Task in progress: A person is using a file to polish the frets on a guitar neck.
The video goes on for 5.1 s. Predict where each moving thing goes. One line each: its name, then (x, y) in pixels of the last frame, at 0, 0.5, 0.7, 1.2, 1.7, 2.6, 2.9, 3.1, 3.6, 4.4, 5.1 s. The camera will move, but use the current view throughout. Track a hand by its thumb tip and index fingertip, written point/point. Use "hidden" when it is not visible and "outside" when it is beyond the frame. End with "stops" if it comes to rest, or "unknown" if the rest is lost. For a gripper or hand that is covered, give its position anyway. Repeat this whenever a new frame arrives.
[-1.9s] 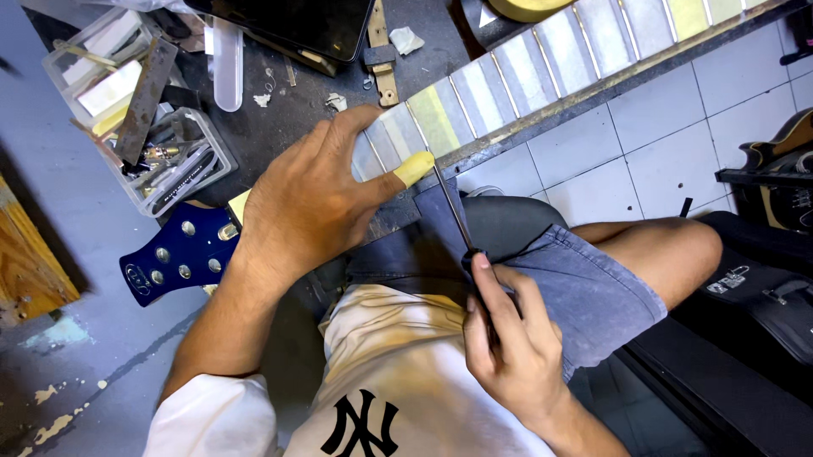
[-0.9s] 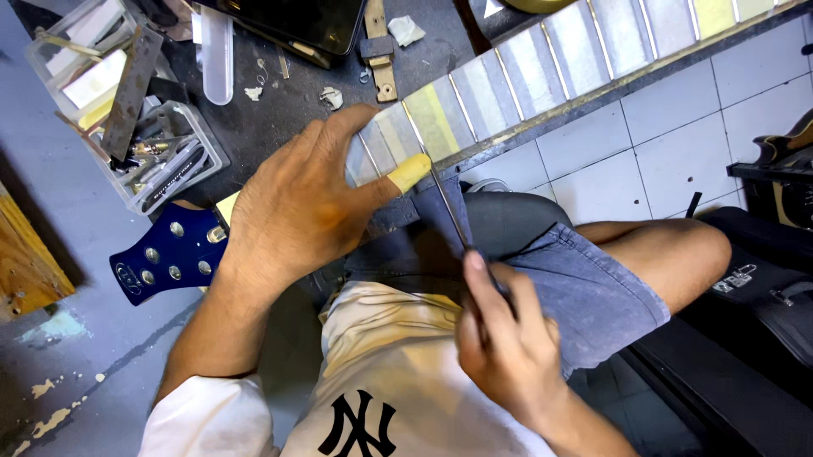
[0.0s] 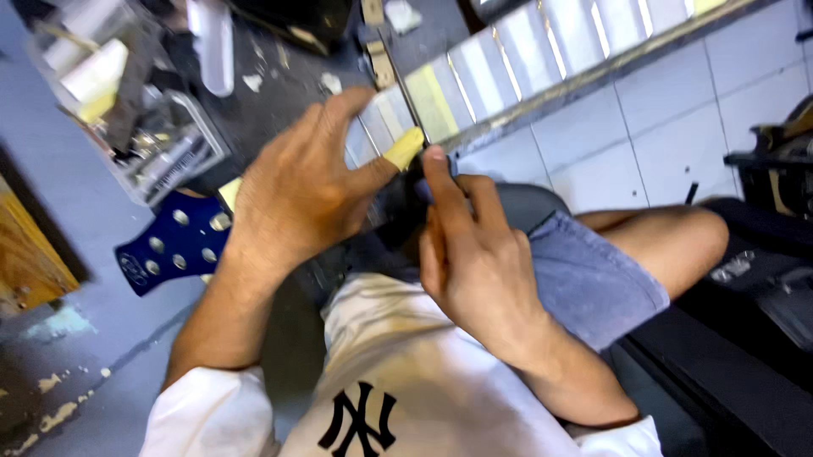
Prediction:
fret file with black and blue handle: (426, 143) (465, 233) (429, 153) (459, 222) (467, 235) (446, 182) (439, 161) (451, 216) (465, 230) (462, 235) (433, 170)
left hand: (353, 177)/(395, 151) (367, 167)/(404, 145) (367, 166)/(399, 143) (368, 167)/(395, 156) (398, 177)/(372, 110) (361, 172)/(397, 147) (369, 182)/(392, 136) (378, 163)/(374, 157) (371, 172)/(395, 153) (353, 159)/(398, 145) (366, 151)/(387, 148)
right hand: (432, 220)/(433, 153) (472, 291)/(463, 248) (444, 236)/(428, 168) (470, 273)/(465, 235) (480, 281)/(480, 247) (462, 238)/(461, 189) (448, 225)/(453, 167) (463, 268)/(464, 222) (477, 278)/(477, 236) (469, 296)/(460, 252) (451, 245)/(425, 181)

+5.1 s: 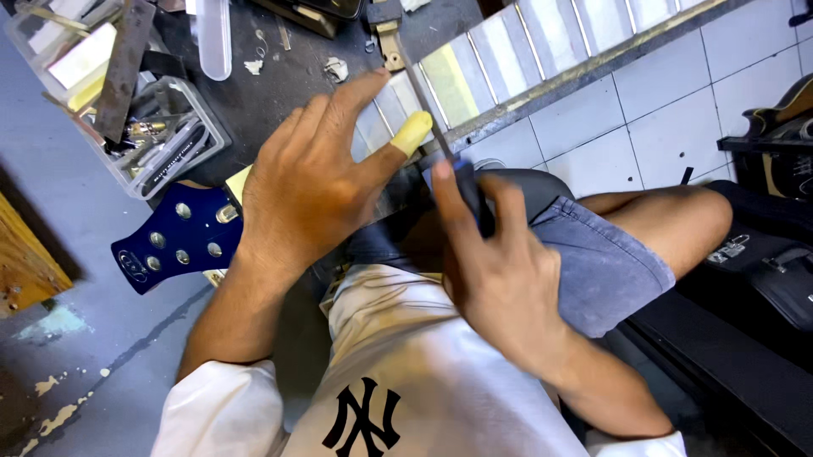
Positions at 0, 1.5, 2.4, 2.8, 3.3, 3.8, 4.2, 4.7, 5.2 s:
fret file with black and blue handle: (450, 157) (481, 213) (469, 179) (447, 136) (473, 191) (518, 164) (500, 203) (641, 193) (594, 195)
left hand: (382, 138)/(404, 134) (366, 158)/(418, 123) (378, 176)/(421, 126) (366, 156)/(418, 127) (364, 163)/(424, 116) (405, 153)/(387, 146) (408, 148)/(377, 157) (405, 149)/(368, 160) (403, 150)/(384, 150)
right hand: (468, 235)/(443, 169) (498, 269)/(496, 223) (480, 234)/(483, 189) (472, 221)/(466, 151) (490, 259)/(487, 195) (537, 219)/(546, 166) (525, 253)/(526, 202) (627, 228)/(659, 192) (586, 247)/(617, 194)

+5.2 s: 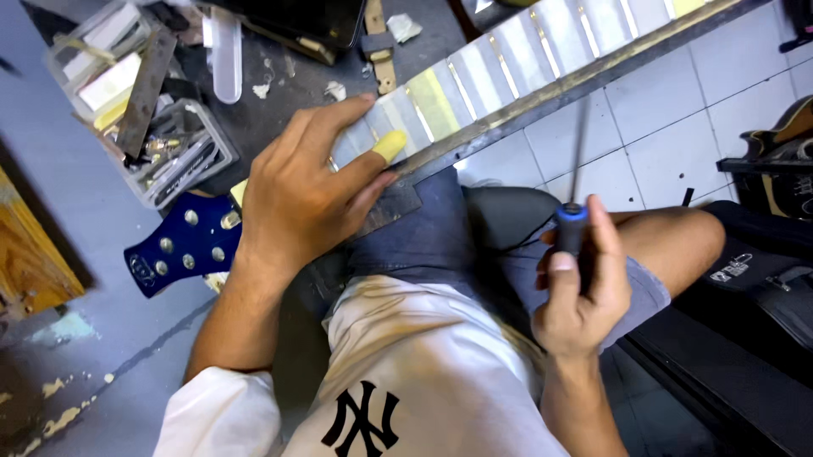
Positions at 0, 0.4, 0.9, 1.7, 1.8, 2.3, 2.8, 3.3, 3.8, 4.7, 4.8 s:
fret file with black and blue handle: (573, 203) (464, 219) (442, 159) (451, 175) (440, 158) (466, 217) (464, 214) (467, 222) (459, 209) (475, 228) (455, 185)
left hand: (393, 161)/(374, 160) (384, 157)/(399, 155) (363, 158)/(404, 139) (368, 160)/(416, 132) (366, 159)/(401, 145) (357, 173)/(417, 137) (381, 156)/(411, 135) (373, 156)/(402, 140) (369, 181)/(410, 132) (358, 179)/(400, 148) (360, 173)/(396, 160)
right hand: (568, 252)/(595, 202) (479, 264)/(485, 223) (447, 229)/(452, 160) (460, 228)/(470, 171) (453, 215)/(462, 154) (479, 267)/(481, 227) (479, 266)/(481, 220) (478, 279)/(472, 237) (471, 271)/(464, 222) (495, 273)/(492, 236) (471, 235)/(468, 190)

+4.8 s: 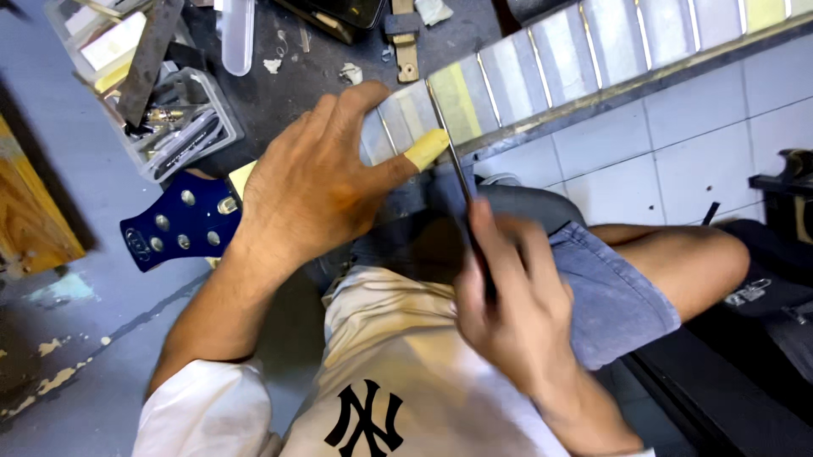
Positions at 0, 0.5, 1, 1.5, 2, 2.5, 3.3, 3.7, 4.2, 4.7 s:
fret file with black and blue handle: (467, 199) (448, 143) (478, 237) (479, 243) (482, 245) (476, 224) (484, 237) (458, 150) (483, 245) (475, 191)
left hand: (368, 172)/(407, 162) (374, 180)/(427, 138) (410, 168)/(381, 94) (390, 179)/(412, 144) (389, 174)/(426, 148) (390, 173)/(410, 156) (401, 180)/(401, 161) (406, 175)/(392, 98) (375, 174)/(417, 151) (398, 176)/(398, 174)
right hand: (478, 254)/(481, 208) (450, 214)/(454, 145) (492, 293)/(498, 245) (493, 293)/(494, 252) (499, 296)/(500, 250) (498, 276)/(499, 225) (505, 294)/(508, 235) (481, 208)/(484, 148) (501, 292)/(502, 248) (493, 251)/(497, 190)

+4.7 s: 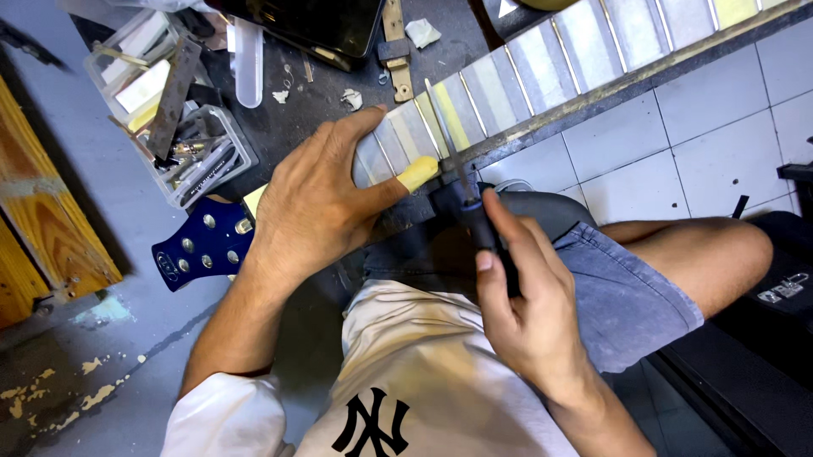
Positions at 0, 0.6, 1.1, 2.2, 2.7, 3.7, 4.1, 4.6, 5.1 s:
fret file with black and blue handle: (469, 197) (469, 233) (480, 231) (472, 209) (466, 203) (454, 182) (452, 180) (469, 173) (462, 206)
left hand: (398, 187)/(397, 185) (401, 196)/(390, 145) (401, 202)/(395, 166) (396, 193)/(403, 178) (388, 183)/(402, 173) (384, 176)/(392, 176) (387, 183)/(405, 177) (407, 181)/(408, 171) (416, 186)/(411, 173)
right hand: (489, 253)/(490, 194) (484, 285)/(486, 237) (501, 282)/(506, 225) (492, 268)/(499, 206) (483, 254)/(487, 198) (473, 240)/(470, 179) (473, 240)/(470, 180) (487, 232)/(491, 174) (473, 259)/(478, 205)

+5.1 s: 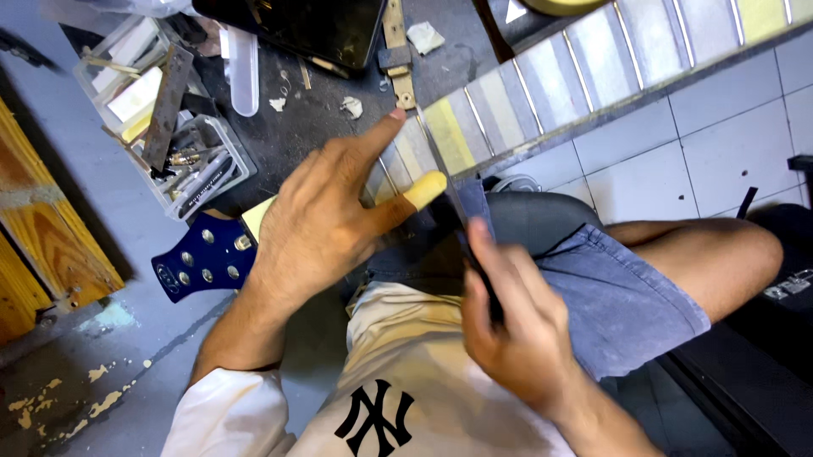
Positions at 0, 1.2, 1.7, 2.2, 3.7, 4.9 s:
fret file with black and blue handle: (462, 226) (475, 262) (450, 198) (456, 219) (462, 217) (455, 202)
left hand: (415, 203)/(410, 191) (410, 204)/(399, 194) (400, 197)/(389, 188) (381, 194)/(399, 186) (386, 202)/(406, 174) (395, 191)/(398, 188)
right hand: (474, 279)/(478, 227) (491, 316)/(496, 265) (467, 264)/(471, 196) (469, 290)/(463, 227) (477, 280)/(468, 228) (466, 271)/(464, 211)

